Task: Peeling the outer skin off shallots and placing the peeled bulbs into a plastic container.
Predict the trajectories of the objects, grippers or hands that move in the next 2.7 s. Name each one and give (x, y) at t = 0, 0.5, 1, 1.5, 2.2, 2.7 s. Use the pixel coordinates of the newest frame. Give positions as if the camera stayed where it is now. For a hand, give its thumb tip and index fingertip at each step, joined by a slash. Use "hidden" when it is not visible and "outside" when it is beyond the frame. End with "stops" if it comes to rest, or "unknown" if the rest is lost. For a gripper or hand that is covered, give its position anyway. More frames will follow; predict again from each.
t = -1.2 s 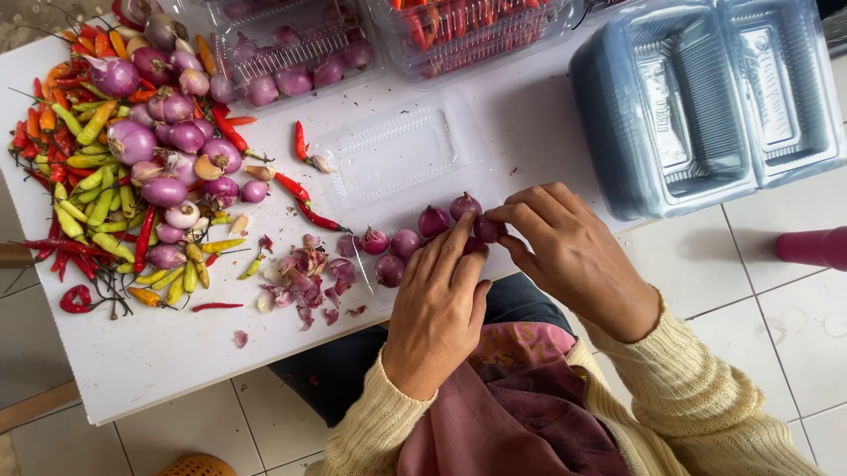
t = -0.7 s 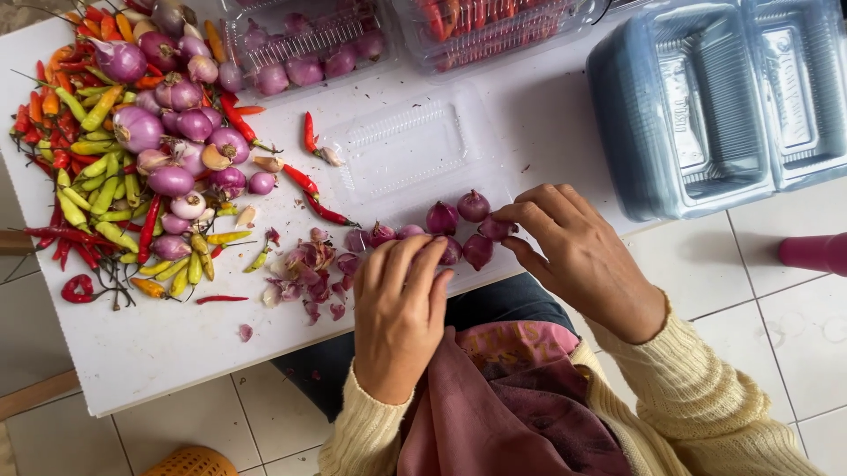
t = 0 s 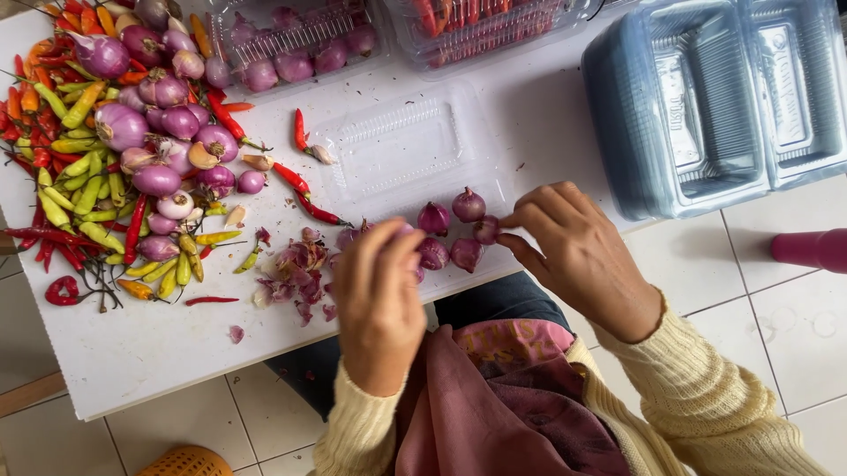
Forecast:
small peeled purple shallot: (251, 182) (251, 182) (251, 182) (242, 186) (347, 212) (440, 235)
left hand: (407, 253)/(413, 232) (369, 267)/(380, 250) (239, 232)/(237, 223) (251, 201)/(222, 182) (410, 256)/(403, 233) (299, 285)/(299, 274)
right hand: (496, 240)/(505, 229) (474, 227)/(462, 206) (467, 240)/(460, 241) (510, 229)/(501, 230) (463, 238)/(445, 239) (465, 225)/(450, 211)

